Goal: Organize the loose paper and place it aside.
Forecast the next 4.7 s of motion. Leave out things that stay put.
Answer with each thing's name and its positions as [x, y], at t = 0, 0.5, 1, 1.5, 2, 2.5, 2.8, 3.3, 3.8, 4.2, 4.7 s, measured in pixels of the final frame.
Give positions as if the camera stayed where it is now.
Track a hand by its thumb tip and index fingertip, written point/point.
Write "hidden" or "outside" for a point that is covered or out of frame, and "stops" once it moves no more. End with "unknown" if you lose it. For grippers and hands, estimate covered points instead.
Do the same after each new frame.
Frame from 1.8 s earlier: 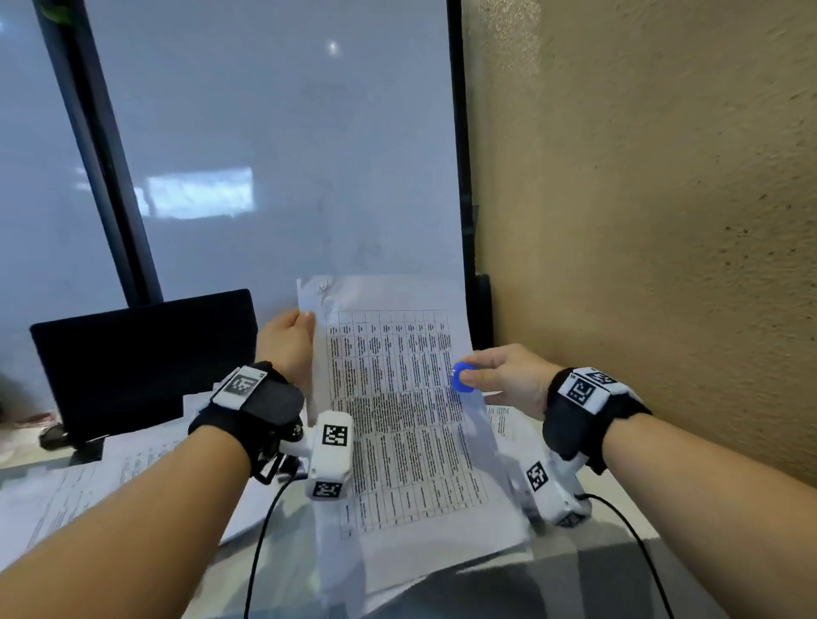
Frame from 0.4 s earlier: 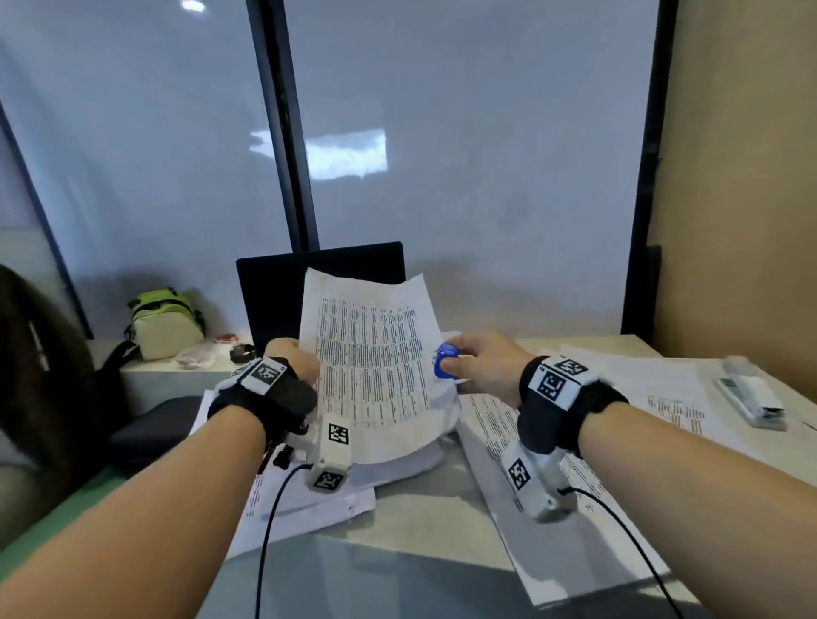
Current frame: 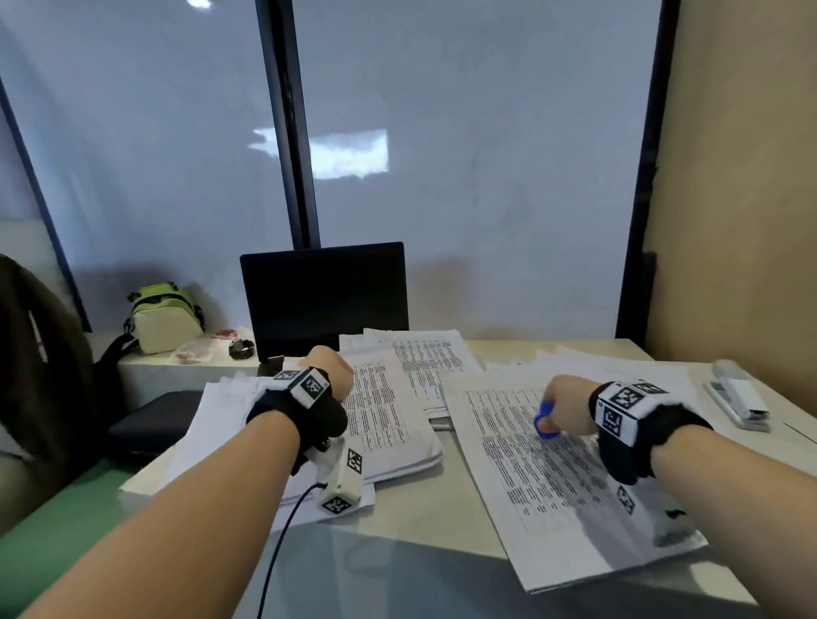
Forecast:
blue staple remover: [545, 420] [585, 448] [584, 448] [584, 414] [564, 301] [576, 291] [584, 297] [616, 299] [794, 437] [768, 414] [630, 300]
set of printed sheets: [377, 411] [336, 401] stops
set of printed sheets: [543, 472] [543, 472] [588, 449] [595, 449] [622, 444] [645, 447] [641, 455] [632, 454] [647, 476] [634, 469] [561, 333]
left hand: [342, 374]/[348, 376] [467, 413]/[447, 415] [483, 361]/[495, 366] [502, 328]/[515, 343] [527, 301]/[541, 319] [554, 287]/[561, 317] [557, 284]/[551, 319] [548, 293]/[561, 313] [552, 307]/[562, 339] [539, 305]/[545, 326] [476, 233]/[458, 248]
right hand: [540, 422]/[556, 432] [579, 455]/[581, 434] [581, 451]/[578, 430] [568, 425]/[594, 418] [548, 310]/[566, 311] [576, 301]/[568, 283] [583, 308]/[576, 285] [612, 297]/[600, 300] [790, 434]/[803, 431] [744, 418]/[776, 425] [622, 303]/[619, 280]

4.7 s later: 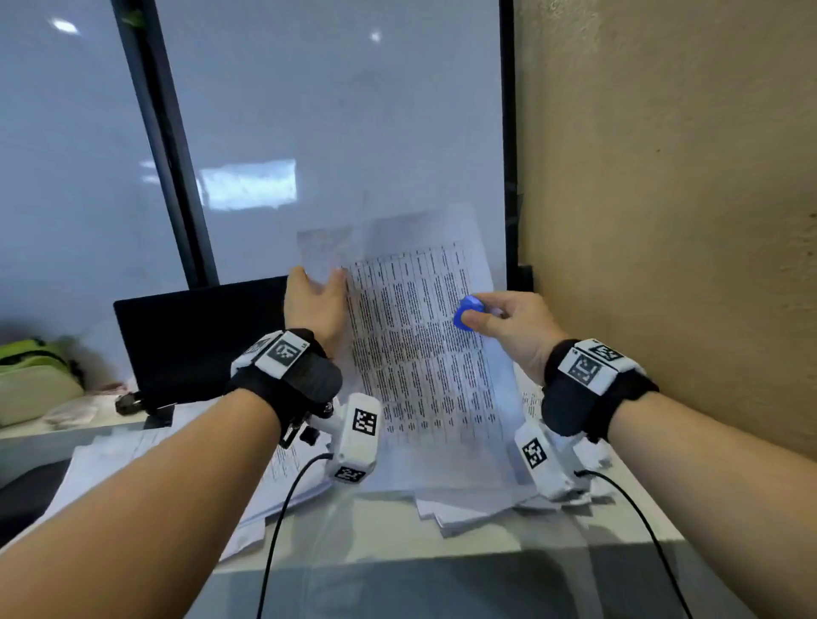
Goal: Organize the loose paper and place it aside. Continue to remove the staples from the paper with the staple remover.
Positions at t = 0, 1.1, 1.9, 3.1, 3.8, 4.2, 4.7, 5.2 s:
blue staple remover: [470, 313] [323, 398] [477, 433] [487, 432] [431, 291] [421, 274] [425, 269] [431, 269]
set of printed sheets: [411, 347] [246, 381] [219, 435] stops
set of printed sheets: hidden [406, 425] [406, 425] [454, 390] [407, 397] [408, 397] [419, 392] [432, 388]
left hand: [337, 266]/[326, 280] [181, 435]/[183, 439] [356, 439]/[352, 439] [417, 374]/[423, 362] [388, 341]/[390, 319] [386, 317]/[391, 298] [395, 316]/[406, 292] [399, 305]/[416, 284]
right hand: [462, 316]/[462, 297] [314, 399]/[321, 407] [477, 436]/[489, 428] [484, 438]/[485, 425] [419, 309]/[419, 281] [407, 285]/[413, 268] [412, 277]/[419, 263] [422, 279]/[420, 252]

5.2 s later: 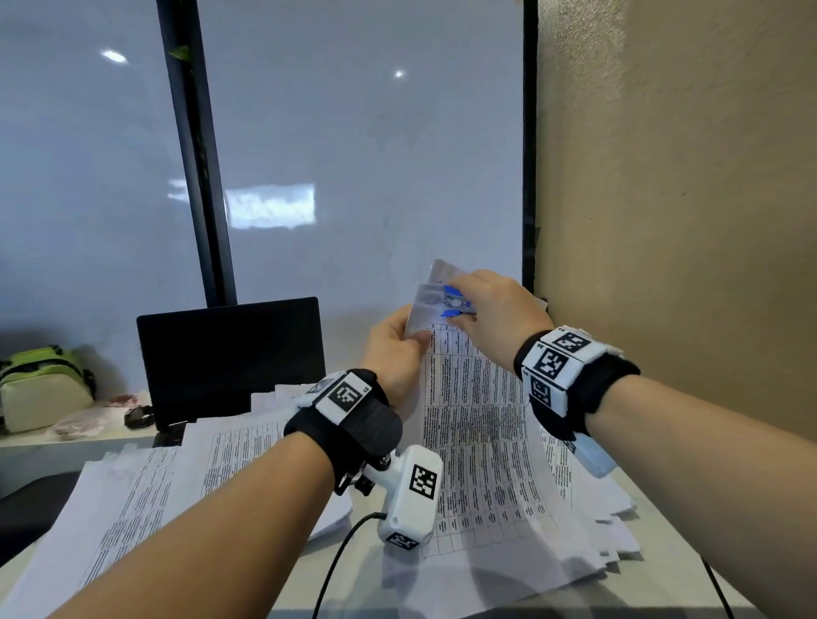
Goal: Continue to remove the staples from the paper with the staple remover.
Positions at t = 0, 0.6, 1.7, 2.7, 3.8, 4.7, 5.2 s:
blue staple remover: [457, 303] [468, 308] [464, 324] [472, 328] [511, 344] [628, 449] [496, 398]
set of printed sheets: [475, 434] [482, 437] [486, 452] [483, 456] [492, 437] [526, 489] [497, 485]
left hand: [424, 336]/[442, 317] [439, 334]/[452, 306] [442, 333]/[453, 326] [443, 328]/[452, 338] [460, 343]/[476, 347] [470, 364]/[470, 377] [432, 380]/[439, 374]
right hand: [449, 312]/[447, 285] [462, 323]/[454, 287] [462, 339]/[457, 310] [470, 334]/[469, 322] [510, 341]/[503, 346] [619, 460]/[643, 454] [481, 411]/[496, 403]

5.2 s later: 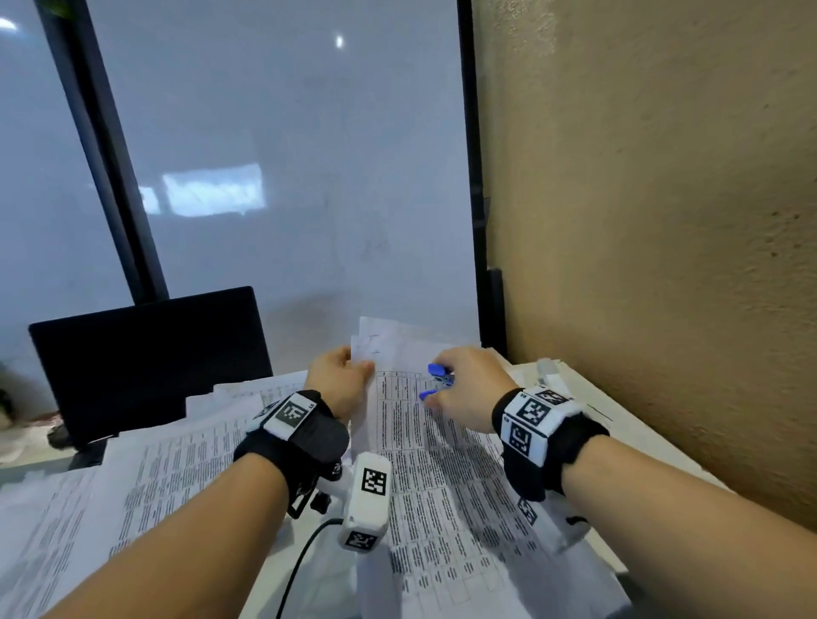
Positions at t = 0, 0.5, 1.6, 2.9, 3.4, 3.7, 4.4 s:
blue staple remover: [438, 380] [395, 349] [404, 340] [527, 410] [443, 305] [438, 352] [453, 380]
set of printed sheets: [440, 472] [427, 467] [423, 465] [426, 477] [387, 336] [396, 351] [400, 359]
left hand: [371, 367]/[378, 360] [367, 361]/[379, 355] [371, 348]/[387, 344] [369, 369]/[362, 365] [307, 255]/[298, 280] [328, 308]/[312, 312] [329, 303]/[300, 274]
right hand: [423, 395]/[438, 385] [383, 360]/[388, 347] [395, 341]/[388, 336] [516, 413]/[536, 421] [431, 308]/[433, 292] [425, 355]/[428, 344] [441, 387]/[438, 374]

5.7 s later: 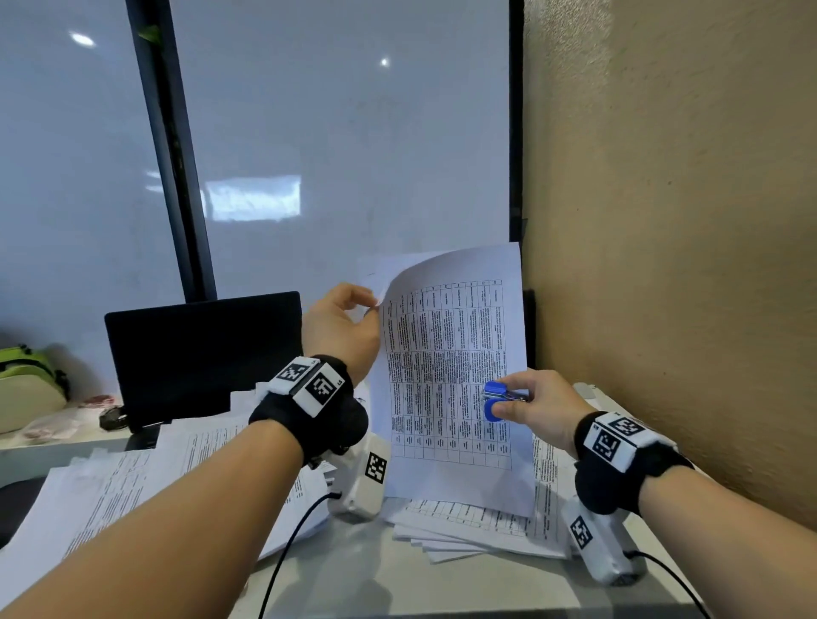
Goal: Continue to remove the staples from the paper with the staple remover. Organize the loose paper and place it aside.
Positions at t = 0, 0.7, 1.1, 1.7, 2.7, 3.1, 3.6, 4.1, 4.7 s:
blue staple remover: [500, 398] [512, 376] [475, 367] [430, 362] [512, 380] [491, 301] [428, 263] stops
set of printed sheets: [447, 373] [444, 356] [390, 343] [256, 476] [203, 447] stops
set of printed sheets: hidden [512, 271] [493, 408] [386, 352] [451, 383] [451, 391] [469, 391] [471, 388] [479, 405]
left hand: [375, 306]/[375, 305] [399, 365]/[379, 364] [325, 371]/[326, 377] [173, 465]/[161, 467] [370, 297]/[382, 298] [388, 298]/[407, 288] [394, 277]/[418, 267] [400, 273]/[425, 263] [411, 252]/[434, 277]
right hand: [490, 406]/[487, 392] [502, 385]/[496, 364] [459, 374]/[462, 353] [416, 369]/[427, 344] [500, 387]/[499, 380] [469, 315]/[480, 298] [413, 276]/[419, 256] [412, 274]/[414, 251] [433, 278]/[425, 256]

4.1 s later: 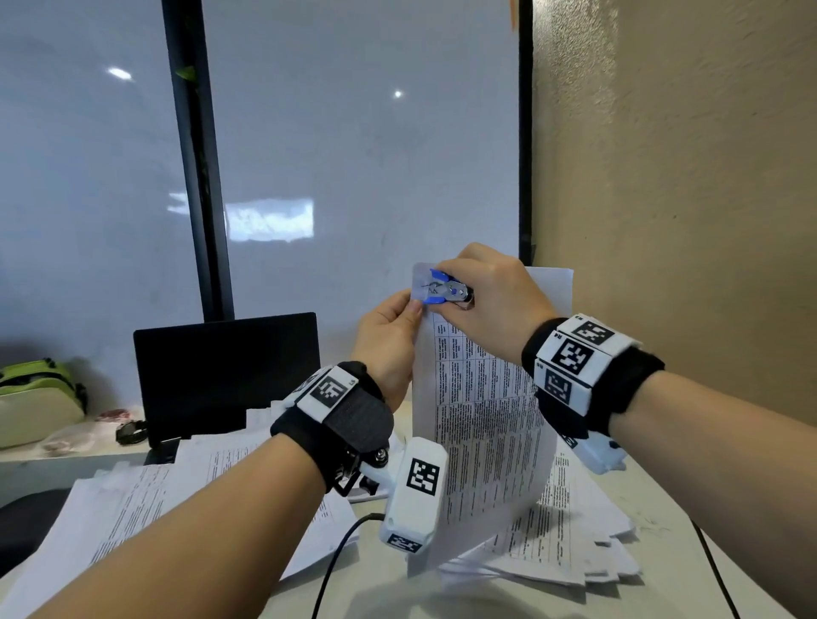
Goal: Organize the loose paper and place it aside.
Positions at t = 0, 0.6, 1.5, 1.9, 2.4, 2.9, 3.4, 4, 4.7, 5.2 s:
blue staple remover: [447, 288] [447, 293] [455, 308] [454, 313] [465, 312] [485, 353] [631, 490] [634, 506] stops
set of printed sheets: [488, 411] [496, 427] [493, 442] [488, 449] [474, 443] [494, 463] [499, 480] [496, 472] [414, 342] [330, 405]
left hand: [422, 300]/[445, 292] [432, 281]/[453, 305] [428, 298]/[441, 326] [425, 308]/[449, 330] [416, 317]/[441, 337] [424, 342]/[436, 369] [408, 381]/[411, 406] [407, 377]/[420, 392] [349, 338]/[334, 360] [256, 392]/[262, 407]
right hand: [432, 302]/[434, 280] [451, 305]/[444, 284] [456, 327]/[446, 299] [452, 318]/[448, 305] [459, 313]/[452, 308] [484, 353]/[480, 353] [633, 493]/[648, 490] [606, 479]/[606, 459] [482, 316]/[487, 322] [396, 408]/[385, 401]

